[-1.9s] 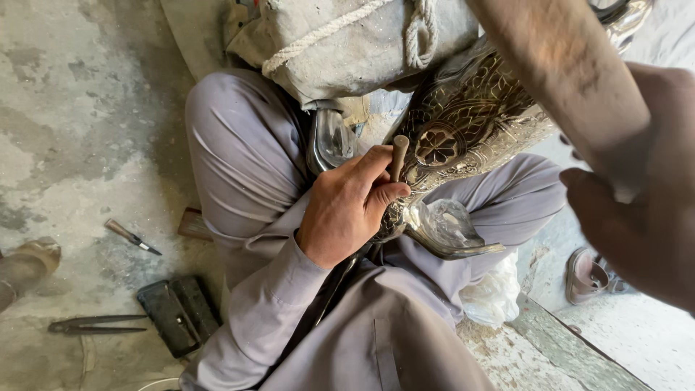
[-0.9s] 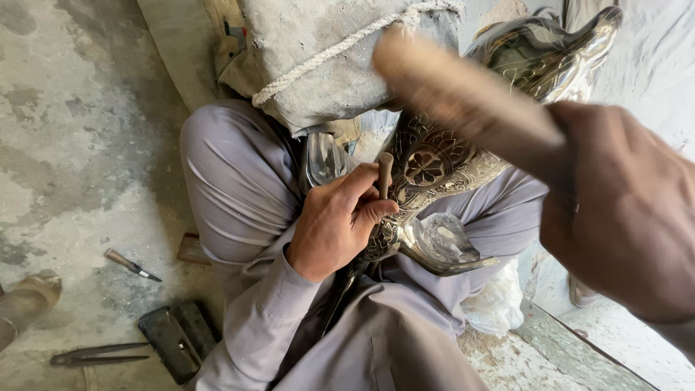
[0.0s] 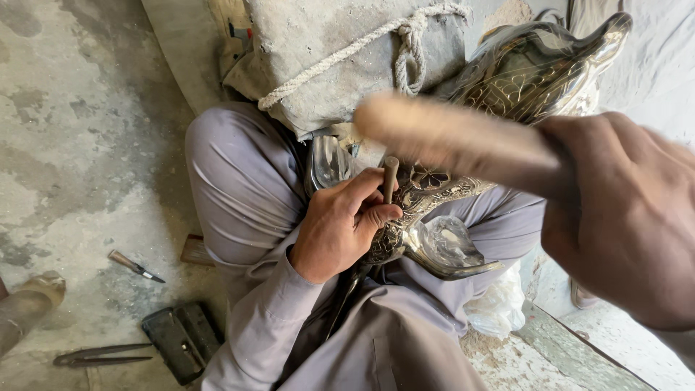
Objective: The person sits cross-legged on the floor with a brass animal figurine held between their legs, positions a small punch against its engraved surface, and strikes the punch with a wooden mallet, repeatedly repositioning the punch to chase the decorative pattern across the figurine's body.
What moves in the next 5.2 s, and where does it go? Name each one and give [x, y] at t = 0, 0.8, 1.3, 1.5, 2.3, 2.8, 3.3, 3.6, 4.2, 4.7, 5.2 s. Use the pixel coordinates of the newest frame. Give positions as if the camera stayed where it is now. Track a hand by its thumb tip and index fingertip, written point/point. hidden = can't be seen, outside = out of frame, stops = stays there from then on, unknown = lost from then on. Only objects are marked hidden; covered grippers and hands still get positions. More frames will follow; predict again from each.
wooden mallet stick: [489, 149] [467, 118] [535, 72] [477, 112] [476, 145] [467, 135] [457, 107] [435, 75] [466, 96] [487, 86] [480, 135]
small metal punch: [389, 184] [349, 172] [378, 172] [376, 171] [374, 173] [373, 173] [373, 169] [367, 173] [358, 160] [374, 165] [373, 163]
left hand: [405, 209]/[392, 177] [372, 187]/[356, 174] [397, 198]/[377, 178] [395, 198]/[377, 179] [391, 197]/[375, 177] [389, 196]/[377, 175] [389, 196]/[378, 174] [386, 198]/[372, 182] [376, 185]/[364, 166] [388, 192]/[376, 172] [385, 193]/[375, 171]
right hand: [564, 191]/[548, 139] [541, 170]/[547, 101] [592, 152]/[573, 77] [580, 154]/[559, 88] [560, 166]/[556, 120] [546, 160]/[538, 111] [549, 143]/[539, 95] [536, 125]/[526, 77] [593, 147]/[552, 75] [575, 154]/[562, 95] [562, 176]/[558, 113]

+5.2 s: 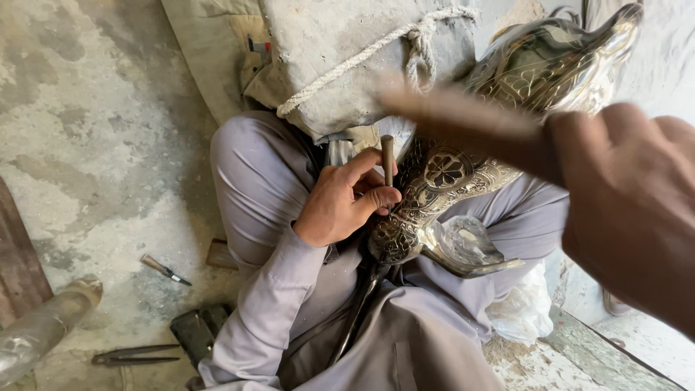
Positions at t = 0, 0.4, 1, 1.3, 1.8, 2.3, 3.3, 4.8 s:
wooden mallet stick: [494, 133] [469, 106] [474, 115] [471, 66] [475, 146] [655, 202] [501, 218] [575, 214]
small metal punch: [388, 165] [386, 166] [388, 166] [382, 167] [383, 167] [363, 183] [445, 200] [454, 204]
left hand: [401, 194]/[390, 173] [399, 193]/[390, 172] [398, 193]/[392, 170] [397, 195]/[384, 177] [392, 190]/[386, 169] [388, 199]/[375, 177] [430, 222]/[449, 187] [439, 226]/[467, 190]
right hand: [581, 170]/[573, 107] [561, 166]/[561, 116] [569, 165]/[560, 126] [566, 155]/[563, 108] [570, 179]/[555, 129] [570, 243]/[593, 228] [519, 255]/[530, 230] [531, 255]/[554, 226]

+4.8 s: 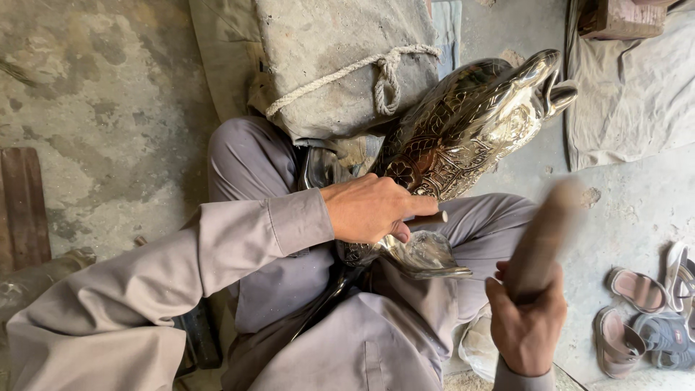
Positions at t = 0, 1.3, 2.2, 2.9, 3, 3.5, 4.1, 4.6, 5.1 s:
wooden mallet stick: [541, 244] [541, 238] [508, 230] [512, 229] [573, 214] [609, 213] [585, 222] [542, 216] [604, 192]
small metal punch: [424, 220] [422, 221] [417, 218] [415, 215] [416, 215] [413, 210] [421, 213] [413, 212] [415, 211]
left hand: [408, 240]/[436, 208] [406, 238]/[434, 212] [403, 237]/[434, 208] [401, 234]/[428, 205] [400, 232]/[427, 201] [408, 228]/[439, 188] [410, 224]/[434, 182] [416, 229]/[439, 188] [414, 228]/[440, 187]
right hand: [498, 281]/[521, 255] [505, 272]/[530, 242] [509, 264]/[534, 240] [520, 263]/[533, 227] [517, 265]/[537, 228] [561, 256]/[602, 236] [568, 250]/[582, 216] [577, 255]/[587, 223] [555, 254]/[579, 219]

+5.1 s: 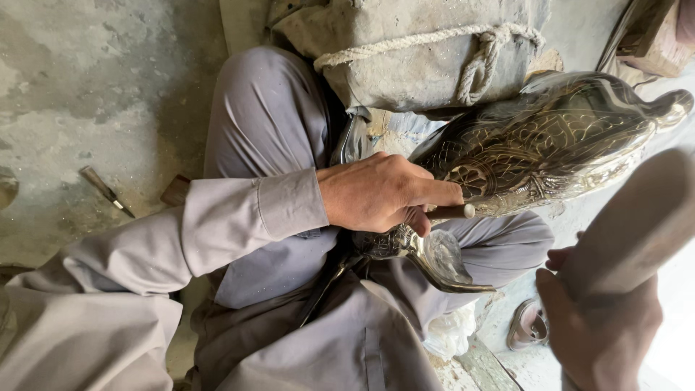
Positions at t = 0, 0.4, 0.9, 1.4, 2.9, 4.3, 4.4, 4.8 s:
wooden mallet stick: [624, 234] [620, 232] [585, 224] [538, 221] [550, 263] [511, 253] [540, 261] [546, 264]
small metal punch: [446, 213] [444, 208] [446, 207] [446, 201] [457, 191] [459, 212] stops
left hand: [434, 225]/[492, 200] [423, 215]/[476, 196] [435, 222]/[488, 193] [431, 217]/[473, 195] [455, 223]/[476, 179] [440, 222]/[479, 203] [439, 226]/[475, 203] [439, 230]/[467, 204]
right hand: [556, 277]/[589, 251] [558, 270]/[602, 236] [570, 271]/[597, 237] [547, 266]/[575, 237] [495, 289]/[521, 273] stops

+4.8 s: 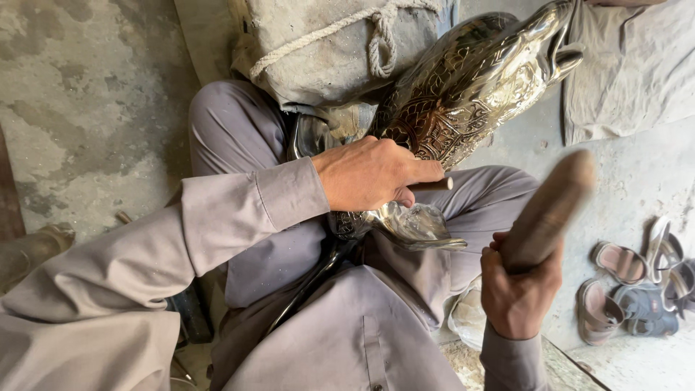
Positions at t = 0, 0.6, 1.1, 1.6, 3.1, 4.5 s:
wooden mallet stick: [545, 217] [533, 216] [563, 224] [509, 218] [617, 205] [603, 185]
small metal punch: [429, 186] [432, 184] [433, 188] [433, 189] [430, 188] [416, 174]
left hand: [416, 204]/[435, 172] [417, 204]/[440, 172] [416, 204]/[449, 176] [419, 208]/[450, 175] [417, 199]/[454, 169] [418, 195]/[413, 139]
right hand: [499, 250]/[520, 228] [502, 252]/[524, 227] [515, 251]/[539, 229] [510, 249]/[535, 229] [537, 235]/[567, 213] [559, 216]/[578, 195]

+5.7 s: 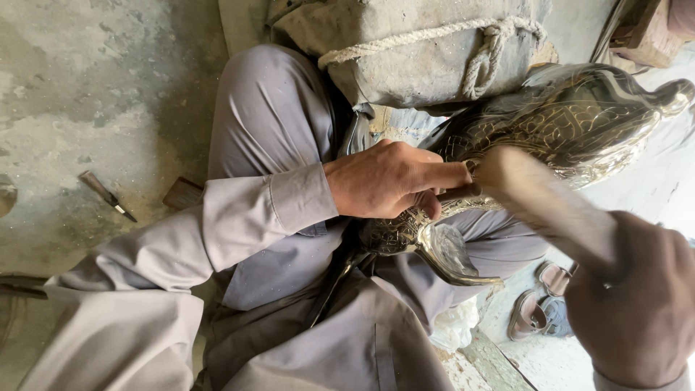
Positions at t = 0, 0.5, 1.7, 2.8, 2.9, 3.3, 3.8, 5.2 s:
wooden mallet stick: [559, 215] [623, 211] [555, 205] [655, 295] [637, 279] [559, 265] [589, 154] [532, 142]
small metal punch: [456, 193] [455, 186] [449, 181] [347, 144] [312, 141] [387, 151] [420, 148] [414, 140]
left hand: [457, 202]/[530, 169] [441, 197]/[486, 162] [448, 194]/[497, 167] [362, 155]/[359, 144] [327, 153]/[321, 136] [402, 178]/[392, 148] [437, 167]/[423, 142] [428, 165]/[410, 144]
right hand: [589, 260]/[607, 229] [588, 256]/[625, 223] [594, 255]/[609, 220] [602, 270]/[629, 262] [576, 274]/[605, 266] [517, 273]/[536, 264] [558, 228]/[632, 190] [563, 177]/[578, 146]

